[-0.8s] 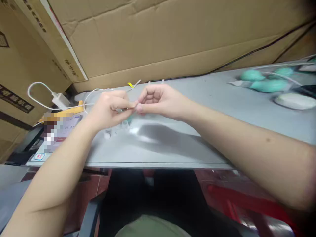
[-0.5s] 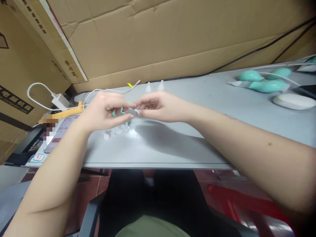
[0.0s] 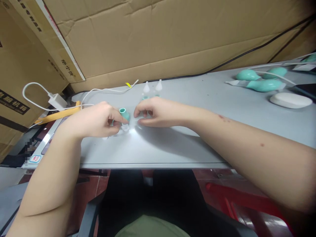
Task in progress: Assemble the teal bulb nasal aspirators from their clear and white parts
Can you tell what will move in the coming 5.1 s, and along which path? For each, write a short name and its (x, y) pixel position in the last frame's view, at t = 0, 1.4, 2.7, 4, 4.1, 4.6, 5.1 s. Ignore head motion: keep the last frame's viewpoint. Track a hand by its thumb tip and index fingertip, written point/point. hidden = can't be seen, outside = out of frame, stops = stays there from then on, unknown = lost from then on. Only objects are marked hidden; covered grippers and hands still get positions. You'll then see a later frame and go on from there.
clear plastic connector: (125, 127) (125, 128) (131, 103) stops
left hand: (115, 127)/(123, 132) (119, 129)/(126, 128) (137, 107)/(133, 96) (141, 110)/(135, 102) (140, 107)/(136, 104) (144, 112)/(138, 107) (141, 109)/(134, 107)
right hand: (140, 121)/(135, 121) (136, 122)/(135, 126) (133, 105)/(136, 104) (133, 112)/(134, 104) (134, 110)/(126, 97) (133, 110)/(129, 105) (131, 109)/(128, 107)

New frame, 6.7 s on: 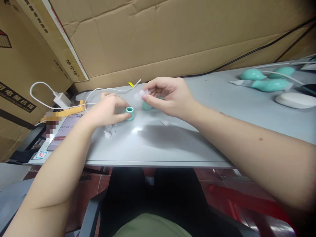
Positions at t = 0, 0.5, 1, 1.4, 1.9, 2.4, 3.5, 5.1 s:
teal bulb: (130, 114) (99, 81) (123, 101) (126, 102) (127, 103) (127, 103) (128, 104) (121, 103)
clear plastic connector: (141, 94) (142, 91) (142, 93) (141, 95) (140, 102) (141, 102) (141, 101) (135, 101)
left hand: (132, 116)/(129, 114) (98, 68)/(106, 78) (130, 104)/(130, 103) (134, 104)/(133, 103) (134, 107)/(134, 103) (135, 106)/(135, 101) (137, 106)/(135, 101) (132, 106)/(131, 103)
right hand: (137, 98)/(141, 96) (136, 93)/(145, 91) (137, 98)/(144, 93) (138, 100)/(144, 95) (139, 109)/(145, 104) (140, 109)/(143, 106) (139, 109)/(143, 104) (165, 122)/(168, 123)

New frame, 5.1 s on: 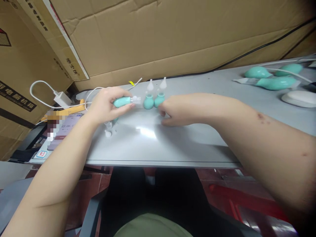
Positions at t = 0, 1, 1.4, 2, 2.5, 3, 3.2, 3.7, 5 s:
white nozzle tip: (163, 118) (148, 116) (147, 99) (147, 97) (146, 98) (146, 99) (145, 99) (144, 99) (144, 101)
right hand: (166, 121)/(170, 122) (148, 127)/(142, 120) (142, 108)/(141, 98) (138, 105)/(144, 96) (138, 101)/(140, 99) (141, 102)/(140, 103) (141, 101)/(138, 100) (146, 100)/(139, 100) (144, 104)/(144, 105)

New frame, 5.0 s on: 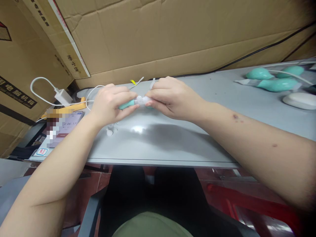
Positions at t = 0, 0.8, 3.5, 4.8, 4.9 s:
teal bulb: (127, 104) (126, 96) (137, 106) stops
clear plastic connector: (140, 101) (131, 88) (136, 94) stops
white nozzle tip: (147, 100) (135, 81) (136, 88) stops
white nozzle tip: (110, 132) (110, 132) (109, 133) (136, 101) (136, 100)
left hand: (138, 104)/(134, 100) (137, 93)/(137, 90) (102, 130)/(105, 134) (135, 107)/(138, 102) (134, 105)/(137, 101)
right hand: (146, 103)/(146, 104) (148, 81)/(144, 68) (119, 140)/(113, 137) (136, 103)/(140, 99) (136, 101)/(139, 99)

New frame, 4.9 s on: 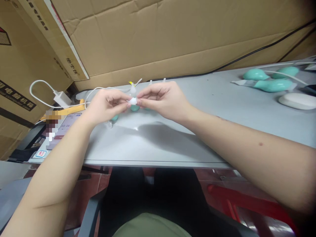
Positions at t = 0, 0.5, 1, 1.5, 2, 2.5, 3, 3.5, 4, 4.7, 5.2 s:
white nozzle tip: (133, 101) (133, 100) (133, 100) (135, 100) (135, 104) (136, 107) (133, 108) (116, 123) (105, 133) stops
clear plastic connector: (110, 125) (110, 125) (110, 125) (110, 125) (110, 125) (110, 125) (110, 125) (110, 125) (108, 125) (126, 109) (133, 101)
left hand: (131, 106)/(135, 103) (131, 105)/(132, 106) (130, 105)/(130, 106) (133, 105)/(132, 107) (135, 107)/(131, 110) (134, 108)/(134, 112) (130, 110)/(128, 115) unknown
right hand: (133, 103)/(136, 101) (133, 102)/(137, 102) (134, 102)/(138, 102) (137, 100)/(139, 103) (134, 107)/(138, 101) (136, 109)/(141, 106) (129, 113)/(134, 108) (122, 130)/(116, 129) (120, 134)/(115, 131) (133, 110)/(138, 105) (132, 107)/(138, 97)

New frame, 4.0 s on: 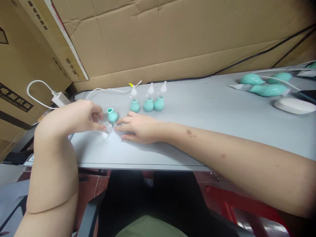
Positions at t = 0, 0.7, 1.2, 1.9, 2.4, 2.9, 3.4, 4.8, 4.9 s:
clear plastic connector: (108, 127) (128, 111) (134, 103) (134, 102) (135, 102) (134, 102) (135, 104) (136, 102) (137, 104)
left hand: (107, 130)/(99, 125) (129, 117)/(126, 113) (144, 106)/(135, 99) (142, 100)/(137, 96) (144, 102)/(137, 97) (143, 103)/(137, 97) (144, 105)/(138, 99) (146, 108)/(141, 105) (144, 107)/(142, 100)
right hand: (120, 136)/(115, 132) (134, 113)/(139, 107) (134, 109)/(139, 100) (136, 107)/(141, 100) (135, 108)/(141, 100) (133, 110)/(139, 103) (133, 109)/(141, 104) (135, 114)/(136, 98) (135, 114)/(132, 101)

